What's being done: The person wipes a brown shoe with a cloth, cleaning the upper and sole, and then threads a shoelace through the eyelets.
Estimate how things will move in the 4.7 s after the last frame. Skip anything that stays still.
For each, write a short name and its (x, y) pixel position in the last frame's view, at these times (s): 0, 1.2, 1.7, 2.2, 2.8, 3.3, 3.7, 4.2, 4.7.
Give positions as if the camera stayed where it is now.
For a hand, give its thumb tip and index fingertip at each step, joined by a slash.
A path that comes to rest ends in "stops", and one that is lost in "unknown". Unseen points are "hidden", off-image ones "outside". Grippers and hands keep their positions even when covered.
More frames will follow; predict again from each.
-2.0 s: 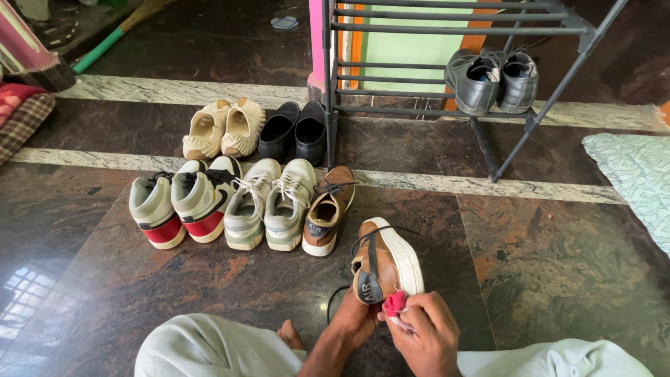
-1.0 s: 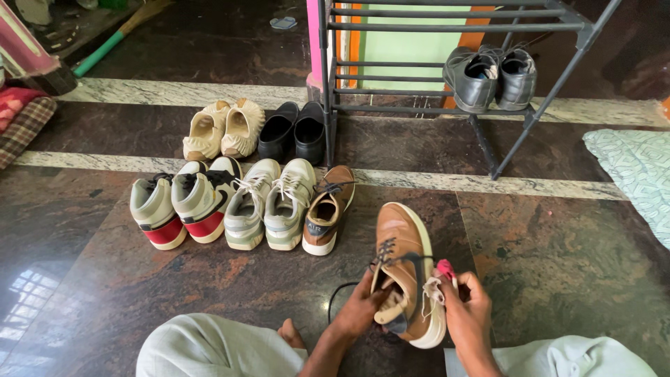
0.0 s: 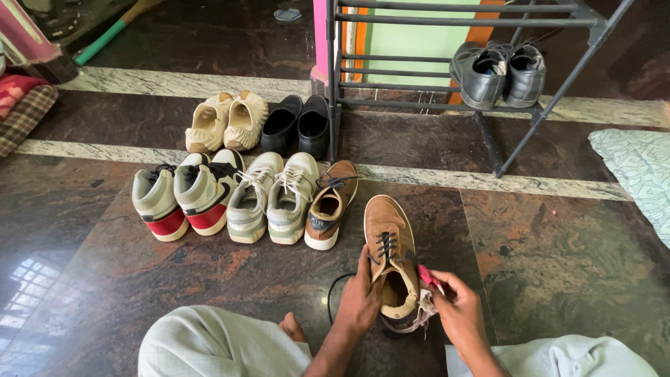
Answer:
brown sneaker with white sole: (392, 262) (399, 274) (396, 281) (397, 279) (398, 281) (394, 282) (396, 283) (396, 276) (397, 271)
red and white cloth: (426, 291) (445, 300) (428, 301) (433, 299) (431, 282) (424, 278) (397, 276) (397, 283) (412, 273)
left hand: (383, 274)/(364, 242) (380, 295)/(378, 247) (387, 301)/(383, 261) (394, 285)/(383, 258) (392, 281)/(381, 262) (394, 276)/(381, 263) (380, 268)/(375, 265) stops
right hand: (431, 288)/(427, 273) (432, 292)/(446, 287) (414, 296)/(426, 267) (414, 289)/(429, 265) (423, 284)/(434, 264) (437, 279)/(443, 269) (415, 291)/(413, 273) (394, 307)/(390, 298) (390, 293)/(385, 281)

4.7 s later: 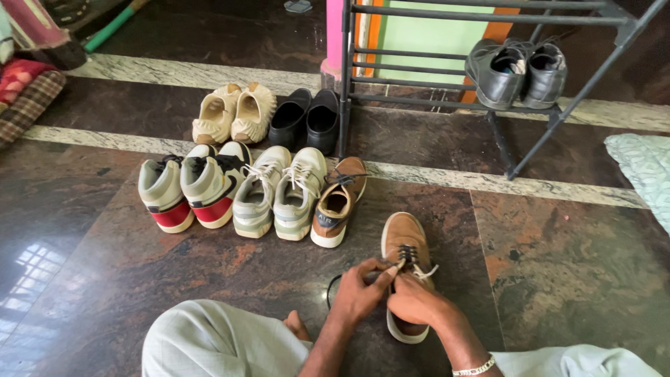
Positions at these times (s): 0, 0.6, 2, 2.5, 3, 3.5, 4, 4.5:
brown sneaker with white sole: (406, 272) (418, 275) (416, 277) (418, 278) (416, 278) (413, 283) (402, 302) (400, 293)
red and white cloth: (421, 274) hidden (457, 292) (470, 274) (488, 300) (486, 285) (431, 279) (424, 294)
left hand: (391, 270)/(386, 267) (401, 279)/(392, 281) (400, 290)/(393, 268) (404, 290)/(393, 268) (403, 295)/(398, 268) (405, 301)/(400, 260) (401, 290)/(405, 279) (401, 292)/(399, 285)
right hand: (398, 294)/(392, 282) (409, 278)/(411, 282) (462, 257)/(455, 257) (442, 280)/(455, 250) (424, 295)/(422, 266) (423, 278)/(420, 266) (409, 285)/(423, 266) (437, 278)/(435, 258)

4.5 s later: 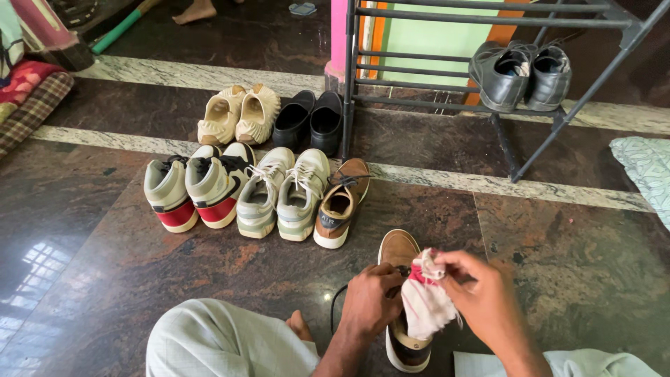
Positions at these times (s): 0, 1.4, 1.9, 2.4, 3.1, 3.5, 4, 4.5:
red and white cloth: (427, 296) hidden hidden (402, 315) (412, 300) hidden hidden hidden
left hand: (404, 295)/(402, 287) (404, 292)/(403, 279) (401, 293)/(402, 283) (398, 286)/(400, 276) (393, 283)/(394, 272) (393, 283)/(394, 271) (395, 284)/(396, 274) (397, 289)/(396, 278)
right hand: (440, 280)/(438, 260) (379, 349)/(388, 316) (377, 335)/(383, 327) (393, 330)/(403, 312) (410, 303)/(408, 290) (396, 315)/(398, 315) (400, 309)/(399, 310) (377, 353)/(391, 322)

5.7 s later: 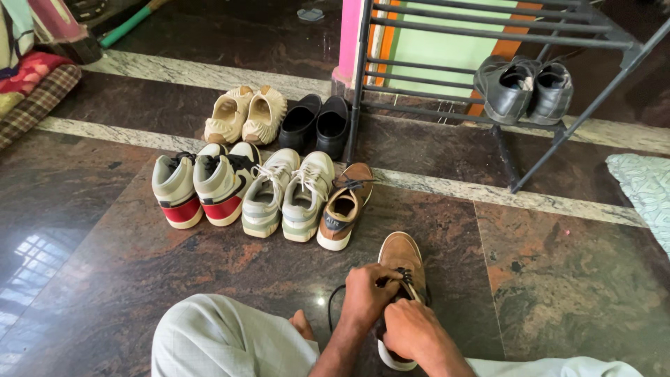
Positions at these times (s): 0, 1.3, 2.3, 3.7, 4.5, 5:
brown sneaker with white sole: (402, 293) (405, 290) (419, 265) (460, 324) (447, 320) (465, 320)
left hand: (396, 285)/(397, 272) (402, 290)/(379, 286) (399, 295)/(396, 282) (401, 271)/(409, 265) (394, 268)/(405, 273) (396, 256)/(408, 265)
right hand: (389, 332)/(397, 327) (429, 296)/(446, 280) (434, 293)/(448, 266) (428, 294)/(431, 288) (423, 292)/(429, 292) (421, 291)/(429, 292)

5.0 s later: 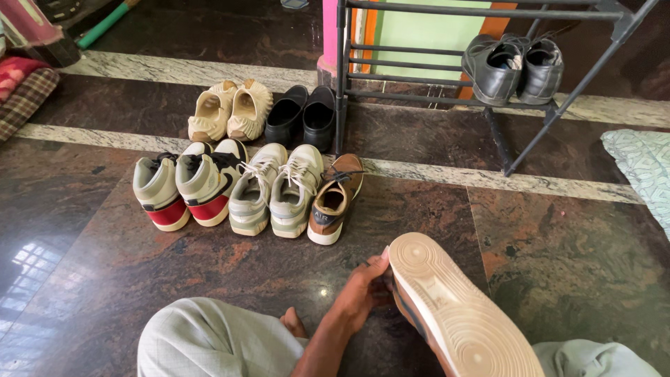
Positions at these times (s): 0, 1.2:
brown sneaker with white sole: (459, 310) (446, 241)
left hand: (384, 250)/(397, 258) (373, 264)/(366, 252)
right hand: (414, 282)/(422, 283) (476, 258)/(503, 241)

